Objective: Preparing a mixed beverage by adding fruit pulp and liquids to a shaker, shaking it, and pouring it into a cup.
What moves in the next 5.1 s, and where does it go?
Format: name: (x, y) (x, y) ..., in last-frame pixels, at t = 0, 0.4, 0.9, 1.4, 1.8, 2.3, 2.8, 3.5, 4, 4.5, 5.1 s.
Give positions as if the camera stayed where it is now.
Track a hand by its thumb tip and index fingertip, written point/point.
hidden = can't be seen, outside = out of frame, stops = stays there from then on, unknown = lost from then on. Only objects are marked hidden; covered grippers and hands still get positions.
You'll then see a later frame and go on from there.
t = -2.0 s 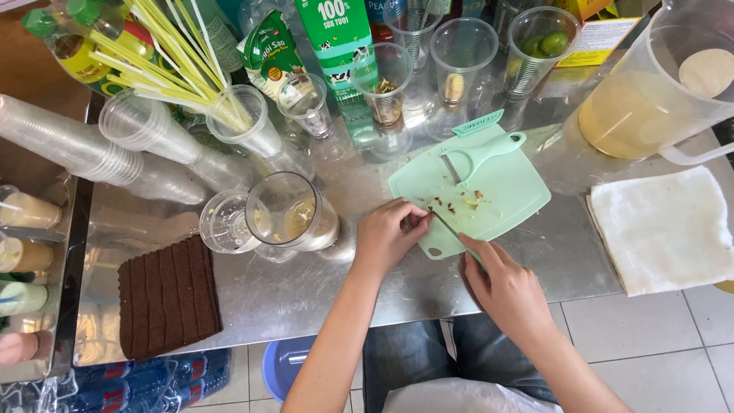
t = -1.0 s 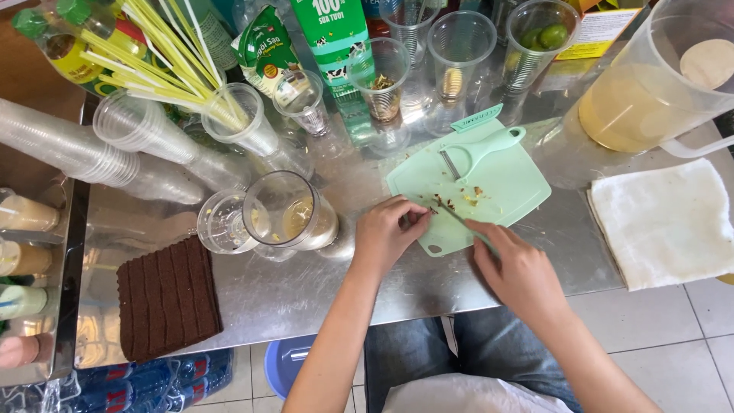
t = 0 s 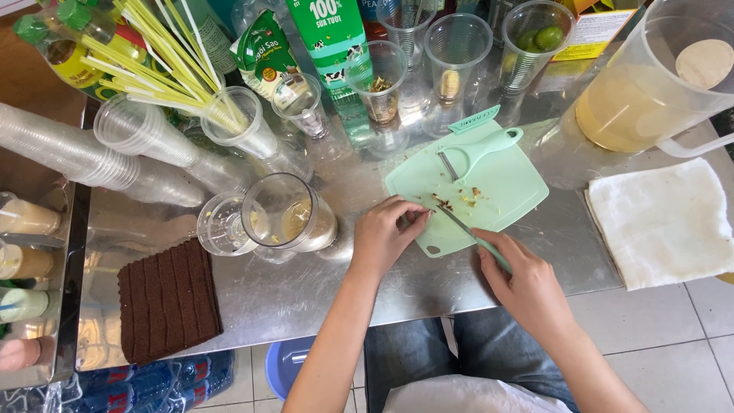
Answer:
small knife with mint-green handle: (473, 235) (471, 239) (470, 239) (467, 240) (468, 241) (460, 236) (461, 232) (488, 237) (486, 237) (475, 236) (468, 234)
right hand: (485, 253)/(475, 238) (481, 256)/(471, 239) (479, 256)/(471, 237) (478, 263)/(469, 240) (478, 263)/(468, 239) (472, 258)/(462, 241) (476, 254)/(462, 235) (502, 255)/(489, 237) (495, 252)/(489, 224) (484, 254)/(476, 227) (475, 254)/(479, 246)

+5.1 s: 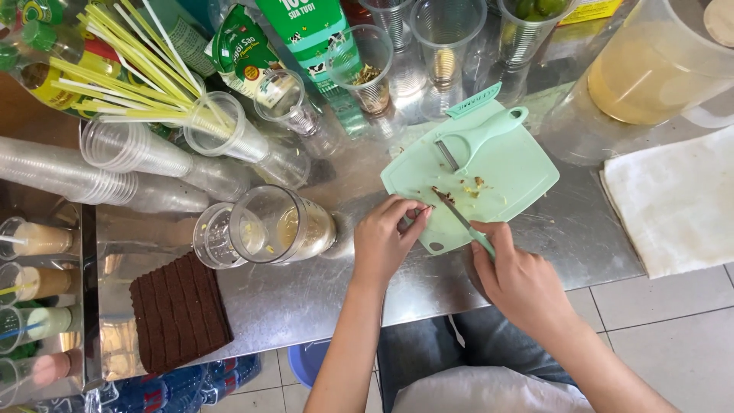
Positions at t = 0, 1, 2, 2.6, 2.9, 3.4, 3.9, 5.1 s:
right hand: (477, 250)/(482, 240) (469, 254)/(477, 256) (481, 266)/(478, 241) (483, 251)/(486, 246) (472, 257)/(478, 252) (474, 257)/(475, 249) (478, 271)/(487, 274) (485, 258)/(490, 253)

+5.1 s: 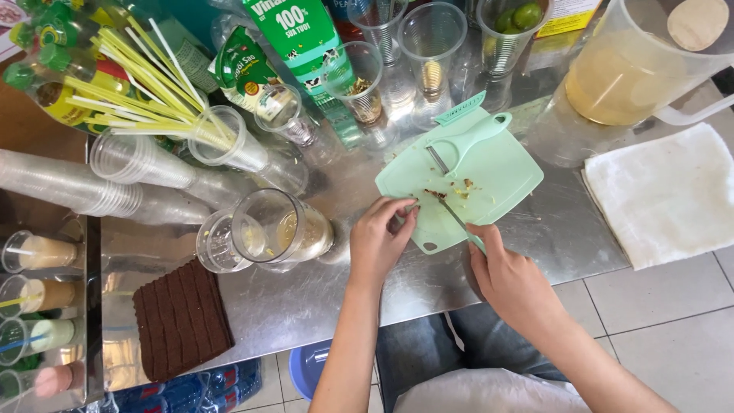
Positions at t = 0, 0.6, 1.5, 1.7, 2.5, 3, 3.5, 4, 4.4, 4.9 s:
small knife with mint-green handle: (467, 231) (461, 232) (456, 232) (460, 233) (440, 238) (439, 243) (441, 246) (451, 250) (448, 243) (443, 242)
dark reddish-brown dried ingredient bits: (434, 196) (430, 196) (416, 206) stops
left hand: (415, 211)/(416, 204) (417, 212)/(415, 207) (409, 215)/(410, 213) (407, 214)/(408, 213) (407, 215)/(410, 213) (407, 214)/(411, 215) stops
right hand: (475, 254)/(480, 250) (470, 253)/(470, 245) (467, 253)/(468, 240) (468, 251)/(471, 240) (451, 250)/(447, 235) (449, 254)/(442, 241) (451, 263)/(444, 249) (461, 267)/(456, 256) (458, 258)/(453, 245) (453, 257)/(446, 241)

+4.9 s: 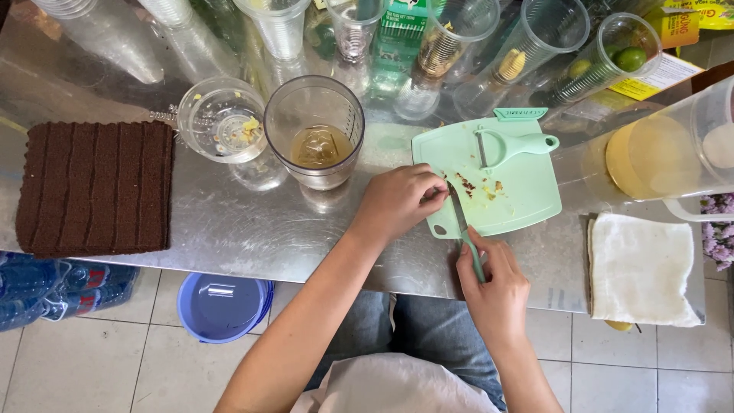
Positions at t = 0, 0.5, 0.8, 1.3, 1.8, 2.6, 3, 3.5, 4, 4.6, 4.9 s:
small knife with mint-green handle: (464, 233) (463, 232) (471, 238) (465, 231) (487, 229) (476, 222) (481, 218) (499, 224) stops
left hand: (441, 193)/(440, 197) (443, 196)/(441, 195) (439, 191)/(440, 197) (442, 192)/(443, 196) (448, 195)/(446, 194) (454, 196)/(453, 187) (462, 178)/(463, 181) (459, 184)/(460, 167) (478, 220)/(467, 184) (468, 206)/(461, 188) (465, 204)/(461, 190)
right hand: (468, 251)/(469, 234) (466, 245)/(464, 239) (474, 259)/(476, 242) (468, 250)/(470, 232) (487, 249)/(491, 235) (475, 239)/(474, 231) (491, 237)/(485, 227) (503, 245)/(500, 231) (504, 245)/(505, 233) stops

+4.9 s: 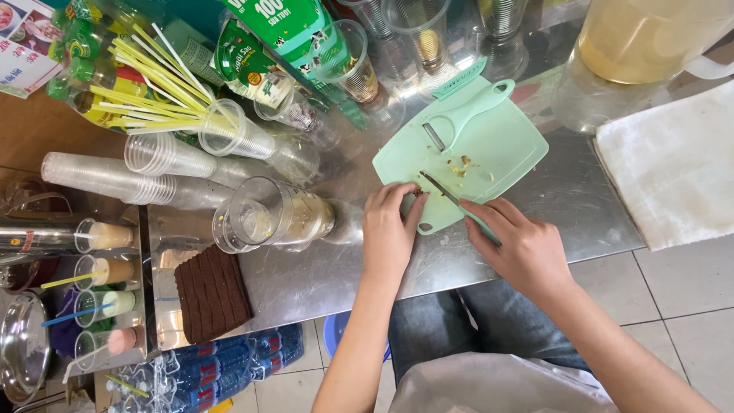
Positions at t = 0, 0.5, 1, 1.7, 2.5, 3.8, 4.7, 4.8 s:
dark reddish-brown dried ingredient bits: (417, 192) (409, 187) (224, 203) hidden hidden hidden hidden hidden
left hand: (424, 197)/(416, 187) (407, 188)/(409, 184) (217, 211)/(222, 204) (229, 208)/(215, 198) (435, 202)/(429, 198) (419, 197)/(417, 193) (227, 221)/(226, 205) (224, 218)/(224, 206)

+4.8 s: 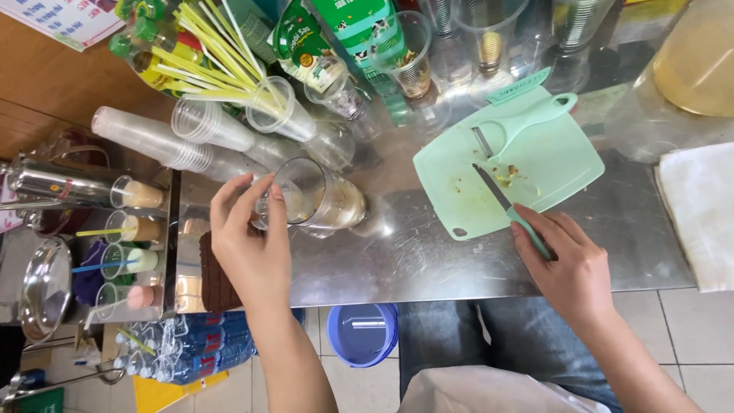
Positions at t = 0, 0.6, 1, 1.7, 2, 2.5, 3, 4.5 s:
small knife with mint-green handle: (509, 210) (516, 206) (517, 207) (513, 208) (512, 209) (511, 209) (477, 225) (493, 215)
left hand: (274, 190)/(275, 178) (457, 180)/(451, 173) (451, 176)/(449, 174) (280, 191)/(280, 196) (276, 187)/(274, 178) (285, 230)/(255, 225) (313, 247)/(296, 244) (320, 248)/(300, 244)
right hand: (518, 230)/(518, 209) (526, 226)/(528, 209) (526, 224)/(527, 208) (520, 229)/(522, 207) (520, 230)/(520, 209) (520, 230)/(520, 210) (487, 239)/(481, 227) (507, 224)/(508, 206)

